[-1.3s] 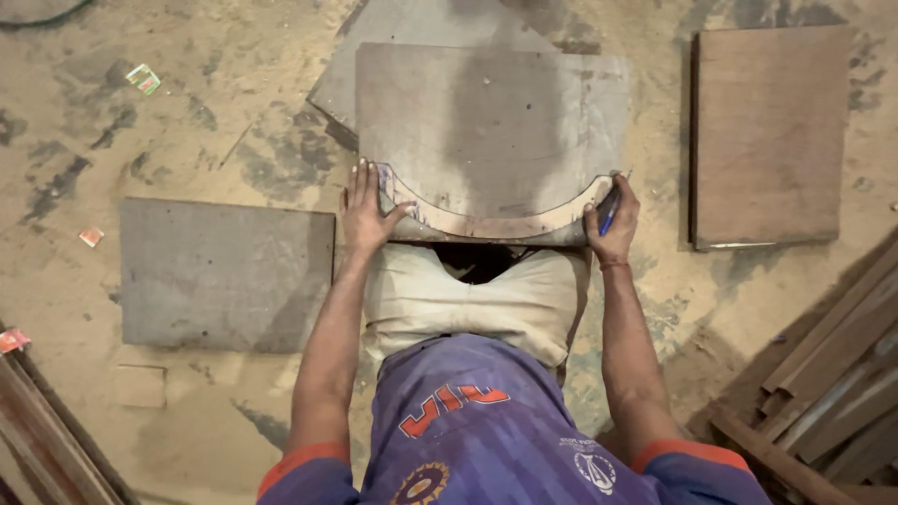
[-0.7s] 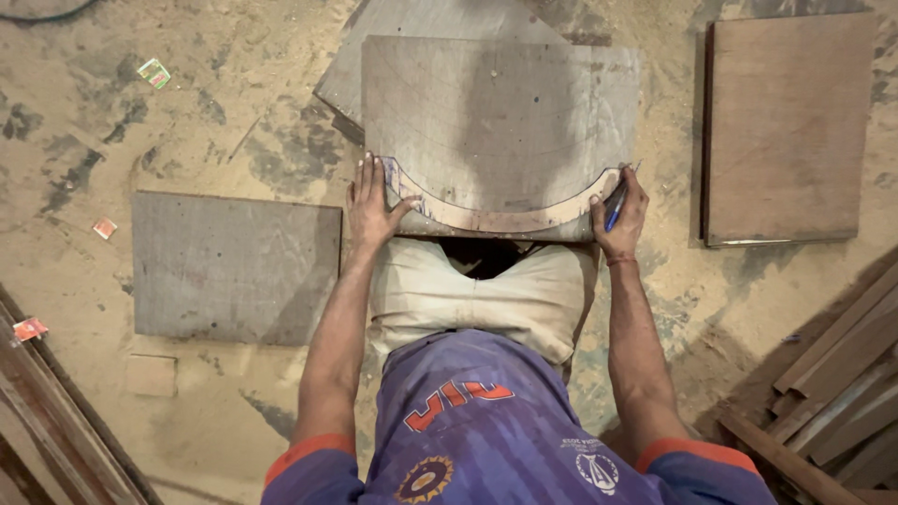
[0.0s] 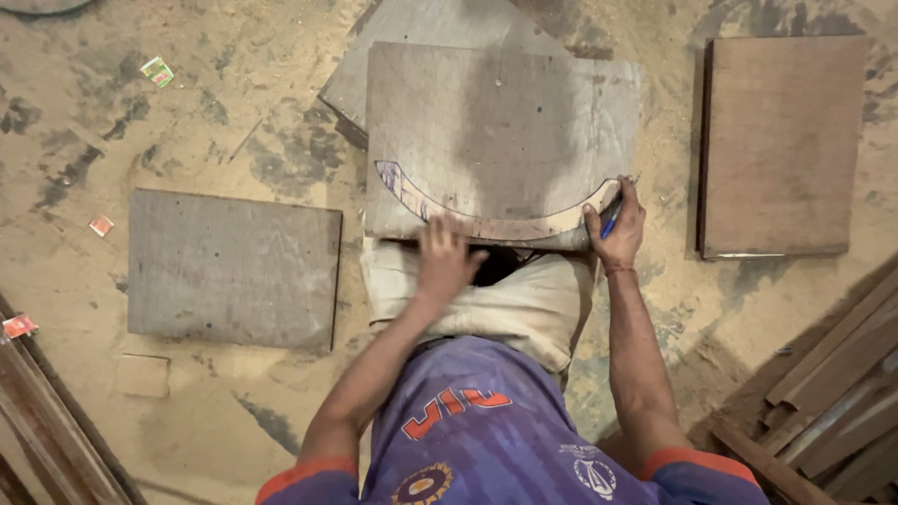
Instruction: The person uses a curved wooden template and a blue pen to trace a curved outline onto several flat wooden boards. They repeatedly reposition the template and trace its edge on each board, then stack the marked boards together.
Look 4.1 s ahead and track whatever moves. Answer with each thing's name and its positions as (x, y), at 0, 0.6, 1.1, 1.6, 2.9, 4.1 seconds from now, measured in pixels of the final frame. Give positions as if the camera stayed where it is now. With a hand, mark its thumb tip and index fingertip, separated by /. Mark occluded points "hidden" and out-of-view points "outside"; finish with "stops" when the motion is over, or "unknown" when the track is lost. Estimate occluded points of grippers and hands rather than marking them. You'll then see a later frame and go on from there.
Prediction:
blue pen: (612, 220) (612, 223) (596, 220) (436, 145) (453, 194) (628, 166)
left hand: (487, 253)/(461, 218) (514, 279)/(517, 237) (522, 276)/(522, 235) (527, 252)/(528, 239) (520, 259)/(518, 235) (493, 261)/(514, 237)
right hand: (586, 207)/(624, 178) (585, 207)/(625, 177) (588, 185)/(599, 172) (401, 158)/(399, 152) (440, 200)/(431, 193) (612, 179)/(605, 171)

